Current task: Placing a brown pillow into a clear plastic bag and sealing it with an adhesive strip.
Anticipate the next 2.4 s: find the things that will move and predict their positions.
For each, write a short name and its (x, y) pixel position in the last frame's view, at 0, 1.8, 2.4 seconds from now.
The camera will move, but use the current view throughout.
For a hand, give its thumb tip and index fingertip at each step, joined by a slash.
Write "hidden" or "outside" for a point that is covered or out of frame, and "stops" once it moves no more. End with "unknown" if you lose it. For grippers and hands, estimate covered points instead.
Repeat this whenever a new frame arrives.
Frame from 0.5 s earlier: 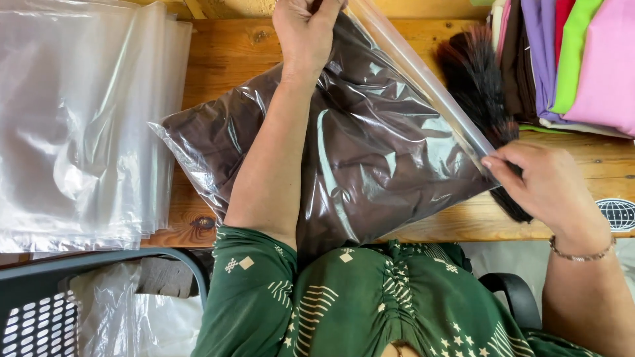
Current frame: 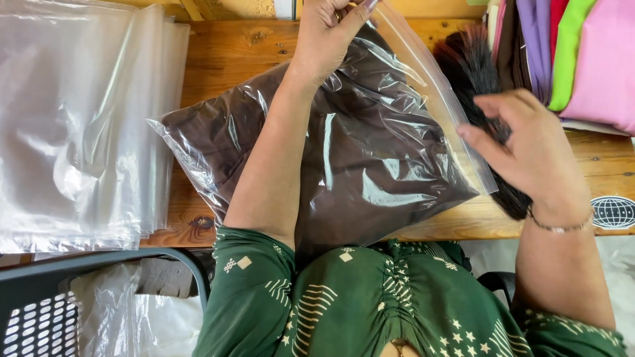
left hand: (375, 3)/outside (426, 76)/(394, 68) (412, 110)/(398, 64)
right hand: (460, 133)/(474, 102) (474, 181)/(474, 174) (508, 180)/(519, 156)

